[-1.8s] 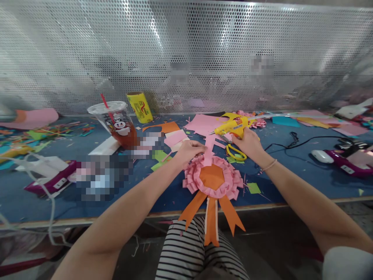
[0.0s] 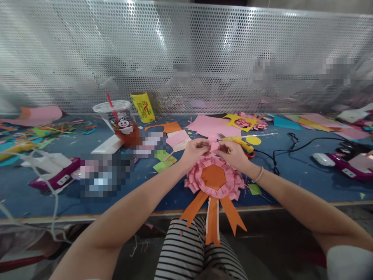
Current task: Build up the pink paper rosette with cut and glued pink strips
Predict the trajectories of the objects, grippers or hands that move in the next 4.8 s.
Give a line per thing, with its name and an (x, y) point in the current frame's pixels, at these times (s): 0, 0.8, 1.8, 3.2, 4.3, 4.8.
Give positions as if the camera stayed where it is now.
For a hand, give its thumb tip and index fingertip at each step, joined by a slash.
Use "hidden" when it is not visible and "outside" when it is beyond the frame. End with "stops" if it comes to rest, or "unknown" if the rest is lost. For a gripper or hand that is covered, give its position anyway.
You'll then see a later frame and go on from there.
pink paper strip: (214, 145) (216, 145) (225, 142) stops
left hand: (210, 150)/(212, 145) (212, 151)/(216, 149) (213, 150)/(214, 131) (206, 145)/(208, 136) stops
right hand: (214, 152)/(219, 152) (216, 149)/(219, 144) (224, 142)/(225, 141) stops

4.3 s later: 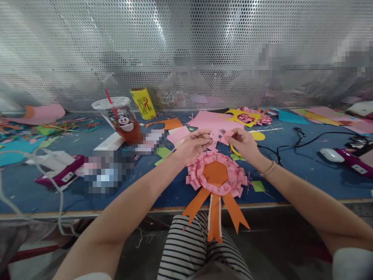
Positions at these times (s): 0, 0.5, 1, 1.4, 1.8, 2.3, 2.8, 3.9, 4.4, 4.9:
yellow hot glue gun: (252, 142) (252, 142) (252, 142) (252, 142) (252, 142) (252, 142) (239, 137) (238, 122) stops
pink paper strip: (226, 137) (226, 137) (221, 142) (220, 142) (220, 143) (218, 139) (211, 139) (211, 143) stops
left hand: (209, 142)/(209, 132) (209, 142)/(209, 133) (222, 149)/(219, 145) (222, 148)/(217, 149) (221, 147)/(217, 149) (220, 145)/(214, 146) (210, 138)/(204, 138) stops
right hand: (226, 138)/(228, 138) (226, 139)/(228, 137) (221, 144)/(222, 142) (221, 142)/(222, 141) (222, 142)/(224, 142) (219, 145)/(220, 142) (240, 143)/(246, 143) (237, 133)/(241, 125) stops

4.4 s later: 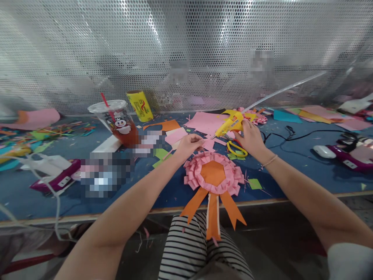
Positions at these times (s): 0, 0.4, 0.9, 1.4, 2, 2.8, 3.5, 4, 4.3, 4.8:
pink and orange paper rosette: (213, 173) (213, 173) (213, 173) (213, 173) (213, 173) (213, 175) (215, 181) (209, 148) (197, 126) (192, 117)
yellow hot glue gun: (233, 122) (233, 122) (235, 121) (247, 135) (252, 137) stops
pink paper strip: (208, 143) (208, 143) (208, 141) (206, 140) (209, 140) (213, 138) (213, 140) (249, 115) (244, 117) (208, 154)
left hand: (206, 141)/(203, 142) (206, 140)/(203, 141) (205, 139)/(202, 140) (205, 139)/(199, 139) (208, 143)/(202, 139) (209, 159)/(208, 147) (210, 155)/(210, 155) (195, 141)/(191, 138) (183, 128)/(179, 128) (180, 128)/(177, 128)
right hand: (234, 132)/(237, 125) (234, 131)/(238, 124) (233, 132)/(243, 121) (250, 132)/(253, 129) (209, 140)/(209, 139) (211, 140)/(211, 142) (212, 140)/(214, 144) (247, 116)/(242, 118) (242, 120)/(241, 122) (209, 160)/(207, 158)

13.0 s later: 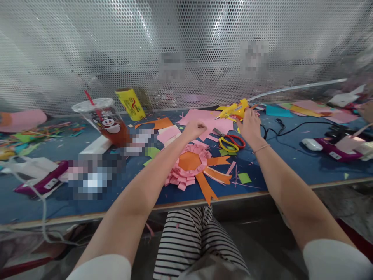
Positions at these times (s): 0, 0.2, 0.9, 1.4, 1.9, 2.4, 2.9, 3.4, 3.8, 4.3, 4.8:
yellow hot glue gun: (237, 110) (237, 110) (237, 112) (228, 132) (246, 131) stops
pink paper strip: (207, 130) (207, 130) (208, 127) (207, 122) (214, 121) (214, 123) (216, 124) (214, 121) (194, 119) (199, 127) (199, 127)
left hand: (206, 130)/(207, 131) (205, 129)/(206, 131) (206, 127)/(207, 127) (206, 125)/(204, 123) (212, 125)/(210, 123) (212, 128)/(212, 124) (213, 128)/(212, 124) (212, 124)/(209, 122) (194, 126)/(190, 126) (197, 131)/(194, 132) (197, 132)/(195, 132)
right hand: (237, 119)/(244, 109) (238, 119)/(243, 110) (235, 123)/(244, 115) (223, 130)/(224, 119) (214, 131)/(210, 131) (216, 127)/(217, 126) (218, 126)/(221, 123) (216, 122)/(221, 127) (196, 123)/(203, 126) stops

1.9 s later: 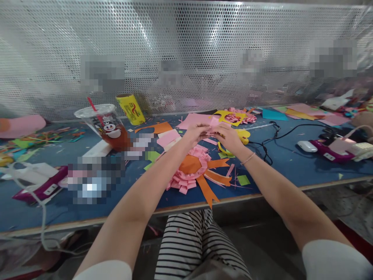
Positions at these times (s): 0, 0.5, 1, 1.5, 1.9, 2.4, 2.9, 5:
pink paper strip: (213, 125) (213, 127) (215, 127) (213, 125) (193, 124) (198, 131) (199, 131) (202, 138)
left hand: (211, 128)/(209, 126) (211, 132)/(211, 127) (212, 131)/(211, 128) (211, 127)/(208, 126) (193, 130)/(190, 130) (197, 135)/(193, 136) (197, 135)/(195, 136) unknown
right hand: (213, 134)/(209, 135) (215, 130)/(216, 130) (216, 129)/(220, 126) (215, 126)/(219, 131) (196, 127)/(202, 130) (198, 129)/(200, 131) (198, 128)/(202, 132) (201, 136)/(206, 138)

